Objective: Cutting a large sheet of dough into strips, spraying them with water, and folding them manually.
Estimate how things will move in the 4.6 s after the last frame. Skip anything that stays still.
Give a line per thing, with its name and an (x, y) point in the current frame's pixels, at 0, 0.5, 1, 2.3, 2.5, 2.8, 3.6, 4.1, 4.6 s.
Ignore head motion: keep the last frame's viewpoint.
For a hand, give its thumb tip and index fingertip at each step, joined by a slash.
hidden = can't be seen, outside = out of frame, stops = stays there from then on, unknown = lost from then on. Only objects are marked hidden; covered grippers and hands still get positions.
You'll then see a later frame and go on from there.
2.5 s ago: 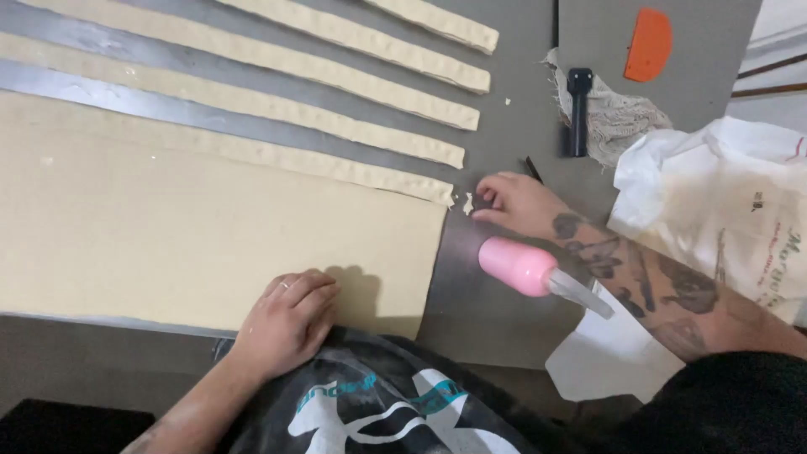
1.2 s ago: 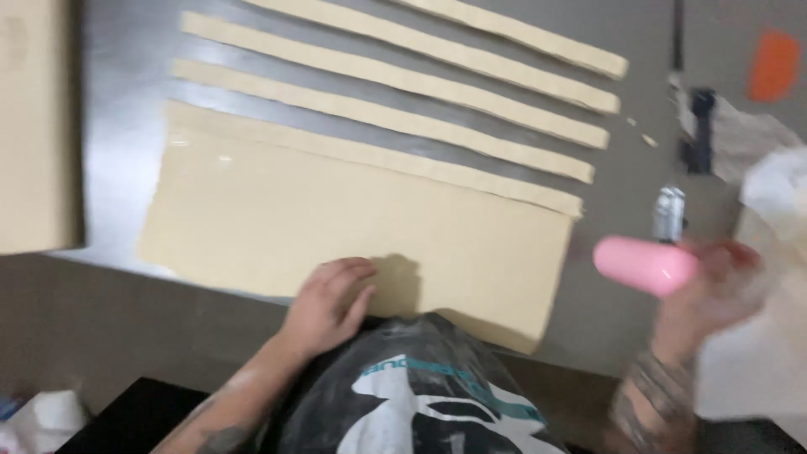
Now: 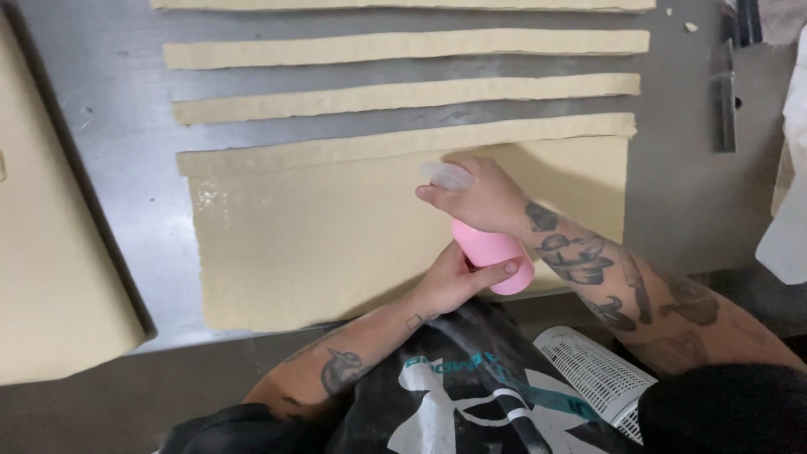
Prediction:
pink spray bottle: (488, 245) (629, 247) (563, 247) (709, 164) (693, 165) stops
flat rectangular dough sheet: (397, 227) (397, 227) (397, 227) (397, 227) (397, 227) (412, 220) (383, 219) (407, 222) (417, 223)
left hand: (515, 268)/(506, 223) (671, 267)/(653, 234) (593, 266)/(579, 235) (514, 262)/(509, 252) (269, 195)/(254, 190) (204, 187)/(201, 208) (207, 224)/(205, 210) (239, 236)/(238, 214) (279, 255)/(248, 200)
right hand: (422, 193)/(440, 195) (604, 172)/(610, 197) (527, 177)/(540, 201) (768, 165)/(769, 136) (738, 176)/(741, 183) (524, 224)/(532, 203) (254, 216)/(248, 215) (286, 213)/(273, 205) (309, 226)/(293, 195)

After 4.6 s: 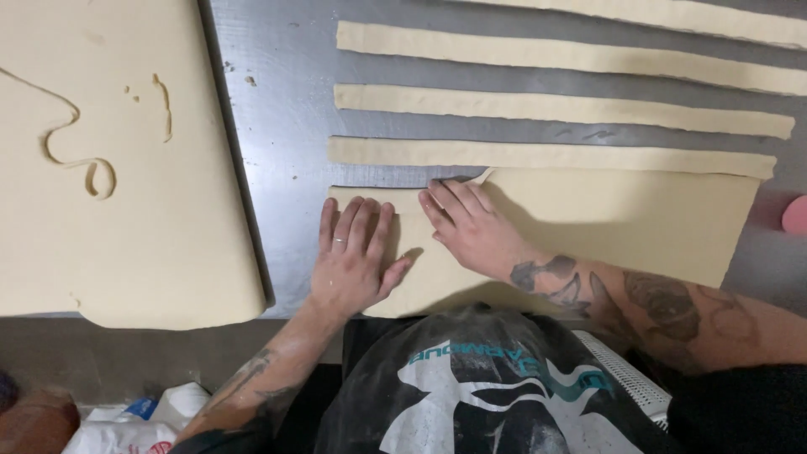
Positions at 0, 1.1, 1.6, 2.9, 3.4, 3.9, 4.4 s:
flat rectangular dough sheet: (536, 243) (571, 255) (573, 250) (559, 257) (579, 255) stops
left hand: (412, 262)/(392, 204) (505, 266)/(476, 208) (544, 260)/(512, 203) (620, 270)/(595, 209) (655, 264)/(632, 205) (673, 267)/(647, 203) (691, 277)/(680, 212)
right hand: (431, 232)/(423, 200) (493, 250)/(496, 190) (530, 252)/(526, 200) (597, 231)/(610, 175) (627, 238)/(627, 193) (636, 252)/(653, 194) (669, 240)/(691, 190)

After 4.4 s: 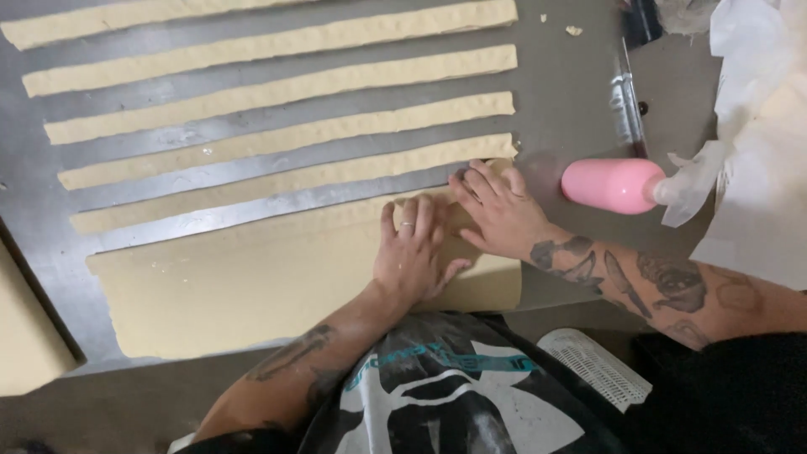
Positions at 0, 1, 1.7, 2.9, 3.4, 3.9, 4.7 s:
pink spray bottle: (620, 185) (620, 185) (620, 185) (620, 185) (620, 185) (620, 185) (293, 300)
left hand: (468, 267)/(441, 205) (512, 263)/(491, 197) (467, 259)/(434, 197) (165, 297)/(132, 261) unknown
right hand: (459, 232)/(451, 181) (488, 241)/(498, 200) (473, 241)/(477, 188) (488, 362)/(489, 376) (464, 365)/(472, 344) (603, 302)/(582, 292) (156, 320)/(179, 306)

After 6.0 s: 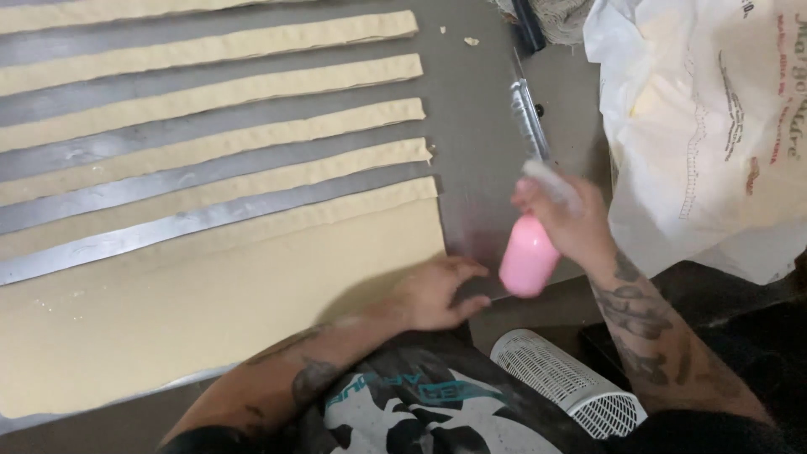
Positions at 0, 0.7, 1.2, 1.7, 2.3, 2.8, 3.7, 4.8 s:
pink spray bottle: (532, 250) (528, 156) stops
metal utility knife with black knob: (527, 117) (528, 114) (418, 153) (253, 211) (43, 299) (64, 287) (179, 253) (350, 213)
left hand: (487, 297)/(484, 268) (420, 260)/(383, 205) (217, 280)/(144, 258) outside outside outside (116, 309)/(76, 286) (282, 258)/(242, 235)
right hand: (507, 179)/(514, 201) (560, 124)/(551, 122) (554, 157)/(536, 151) (275, 239)/(272, 230) (36, 315)/(20, 295) (65, 304)/(49, 282) (179, 270)/(170, 243) (348, 226)/(335, 201)

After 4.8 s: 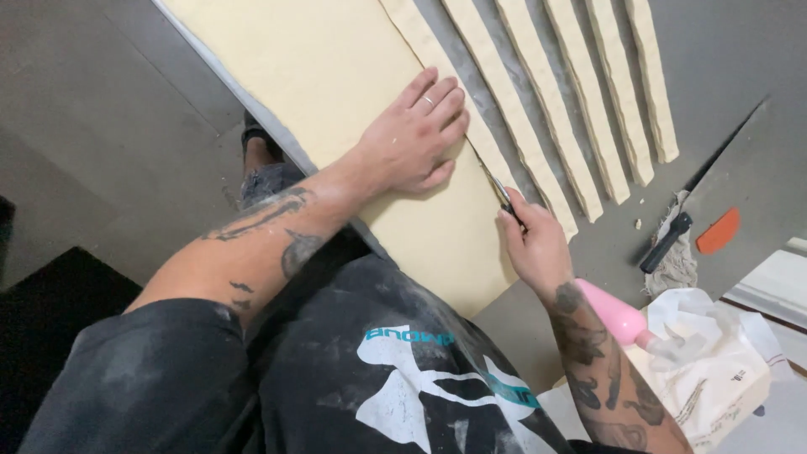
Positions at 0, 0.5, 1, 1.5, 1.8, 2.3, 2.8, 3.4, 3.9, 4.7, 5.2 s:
pink spray bottle: (614, 315) (614, 315) (614, 315) (614, 315) (614, 315) (614, 315) (614, 315) (627, 319) (434, 201) (491, 317) (640, 310)
metal utility knife with black knob: (507, 204) (524, 236) (537, 268) (544, 284) (543, 309) (540, 317) (541, 307) stops
left hand: (456, 166)/(463, 117) (496, 225)/(515, 186) (513, 251)/(528, 220) (524, 280)/(545, 254) (525, 274)/(542, 252) (506, 236)/(501, 229) (590, 258)/(583, 250) (549, 286)/(545, 276) (415, 246)/(426, 185) (293, 95)/(317, 100) outside
right hand: (505, 211)/(507, 185) (521, 247)/(525, 223) (535, 280)/(540, 261) (544, 297)/(548, 281) (547, 321)/(550, 311) (532, 342)/(543, 340) (516, 350)/(518, 340) (636, 309)/(671, 325) (420, 112)/(421, 128) (507, 262)/(494, 276) (655, 330)/(670, 338)

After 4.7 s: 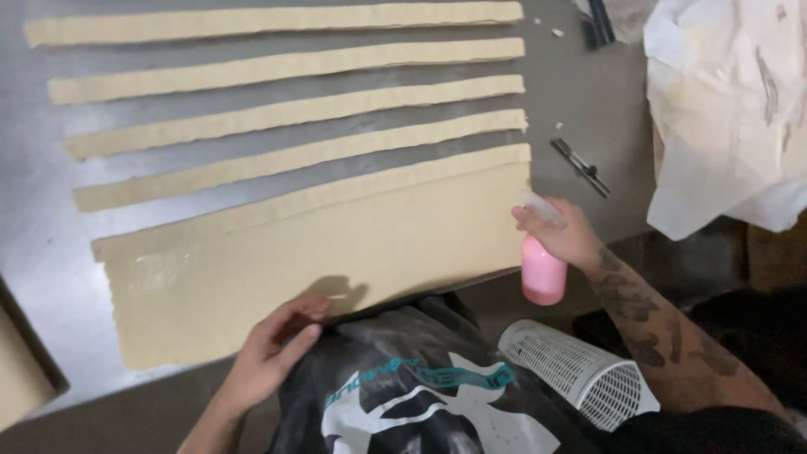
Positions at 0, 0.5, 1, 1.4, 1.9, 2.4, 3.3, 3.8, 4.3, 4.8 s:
pink spray bottle: (543, 265) (621, 116) hidden hidden hidden hidden hidden hidden (595, 126) (595, 126)
flat rectangular dough sheet: (322, 259) (322, 259) (366, 259) (347, 259) (357, 265) (359, 263) (370, 259) (372, 254) (369, 264) (368, 265)
left hand: (315, 328)/(323, 307) (104, 264)/(54, 272) (138, 283)/(110, 273) (123, 321)/(128, 310) (149, 315)/(148, 306) (219, 334)/(174, 286) (267, 321)/(225, 274) (236, 323)/(187, 279) (312, 301)/(269, 258) (353, 295)/(308, 252)
right hand: (513, 211)/(520, 218) (675, 84)/(692, 77) (462, 206)/(471, 185) (193, 285)/(179, 276) (191, 295)/(180, 289) (226, 311)/(197, 277) (275, 302)/(252, 248) (308, 294)/(279, 244) (324, 291)/(303, 237) (350, 278)/(331, 225)

